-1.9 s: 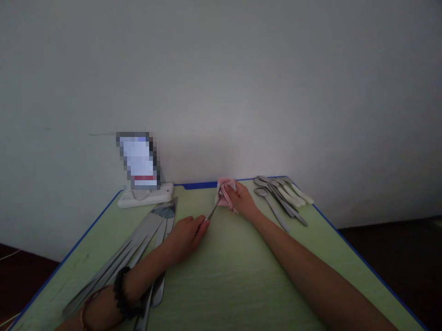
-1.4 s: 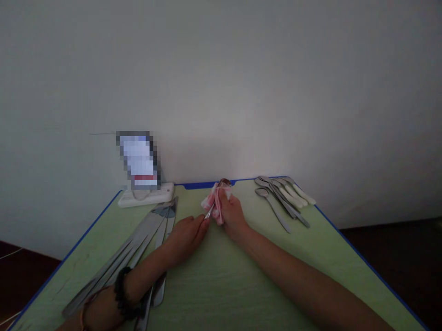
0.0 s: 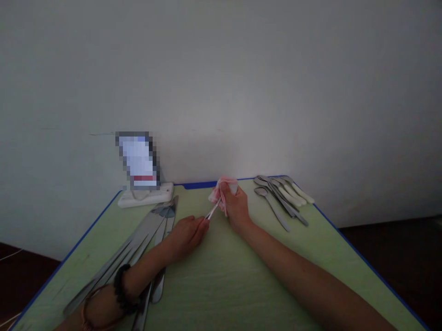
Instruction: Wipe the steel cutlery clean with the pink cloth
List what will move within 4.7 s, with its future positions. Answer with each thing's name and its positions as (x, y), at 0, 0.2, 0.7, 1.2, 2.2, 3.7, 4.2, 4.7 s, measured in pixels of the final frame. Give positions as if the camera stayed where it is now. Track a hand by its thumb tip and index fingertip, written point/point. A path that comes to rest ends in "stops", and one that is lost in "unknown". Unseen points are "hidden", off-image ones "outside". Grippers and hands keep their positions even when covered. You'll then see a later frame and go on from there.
steel spoon: (215, 208) (214, 209) (215, 206) (214, 206) (210, 208) (208, 211) (208, 213) (210, 209)
pink cloth: (222, 192) (220, 194) (227, 194) (224, 193) (217, 197) (215, 198) (214, 200) (217, 196)
left hand: (208, 222)/(202, 236) (208, 222)/(202, 236) (207, 219)/(201, 235) (207, 222)/(200, 237) (211, 223)/(206, 233) (214, 225)/(201, 238) (213, 232)/(203, 238) (213, 228)/(200, 239)
right hand: (224, 179)/(220, 182) (219, 182)/(216, 186) (222, 187)/(219, 188) (223, 179)/(217, 183) (217, 182)/(211, 193) (213, 185)/(208, 190) (213, 187)/(207, 190) (216, 186)/(214, 187)

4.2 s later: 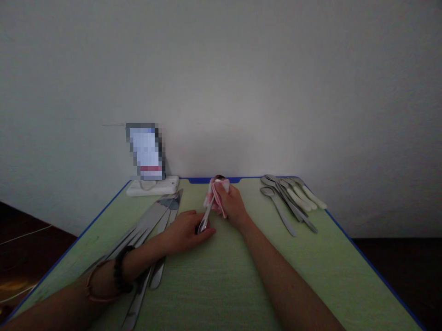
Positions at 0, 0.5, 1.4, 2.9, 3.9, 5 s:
steel spoon: (209, 209) (211, 205) (215, 208) (211, 203) (211, 198) (211, 203)
left hand: (213, 228)/(203, 233) (212, 224)/(199, 233) (212, 229)/(204, 238) (208, 220)/(199, 233) (210, 215)/(201, 229) (210, 220)/(198, 234)
right hand: (215, 183)/(210, 185) (219, 182)/(216, 183) (226, 175)/(223, 176) (213, 184)/(207, 192) (216, 182)/(213, 186) (219, 181)/(216, 177)

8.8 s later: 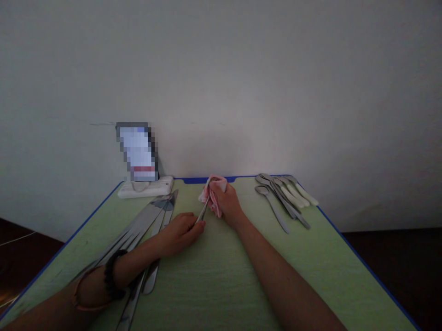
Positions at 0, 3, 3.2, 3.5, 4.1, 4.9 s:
right hand: (211, 182)/(209, 179) (222, 177)/(211, 182) (222, 179)/(214, 182) (215, 180)/(218, 181) (216, 179)/(215, 183) unknown

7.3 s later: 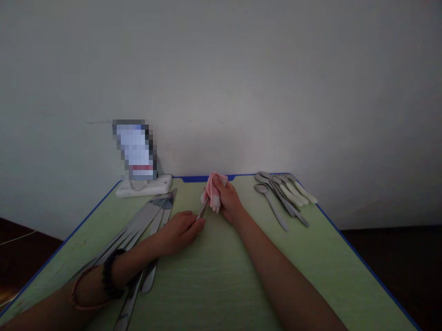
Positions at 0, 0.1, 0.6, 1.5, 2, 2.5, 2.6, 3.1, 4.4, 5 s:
steel spoon: (204, 206) (204, 206) (204, 207) (204, 206) (204, 207) (204, 206) (204, 206) (206, 204) (208, 195) (206, 194)
left hand: (204, 219)/(193, 235) (205, 219)/(193, 235) (204, 219)/(192, 235) (204, 219)/(192, 235) (205, 221)/(193, 235) (204, 220)/(192, 235) (205, 220)/(192, 236) (204, 214)/(196, 229) (201, 211)/(194, 227) (201, 215)/(200, 225)
right hand: (214, 174)/(211, 183) (215, 174)/(211, 183) (211, 177)/(211, 182) (212, 178)/(210, 181) (216, 174)/(211, 183) (211, 179)/(209, 179) (211, 178)/(209, 177) (224, 172)/(214, 177) (221, 174)/(217, 176) (213, 177)/(206, 185)

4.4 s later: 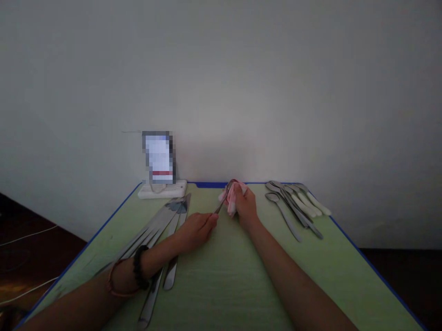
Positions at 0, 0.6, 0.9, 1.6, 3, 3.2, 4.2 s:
left hand: (216, 216)/(210, 231) (215, 220)/(214, 230) (219, 218)/(207, 235) (220, 221)/(212, 238) (218, 226)/(209, 240) (219, 224)/(210, 237) (221, 225)/(210, 246)
right hand: (235, 182)/(231, 183) (228, 185)/(221, 192) (237, 181)/(233, 183) (240, 181)/(235, 182) (233, 184)/(233, 182) (240, 180)/(237, 180) (228, 182)/(223, 194)

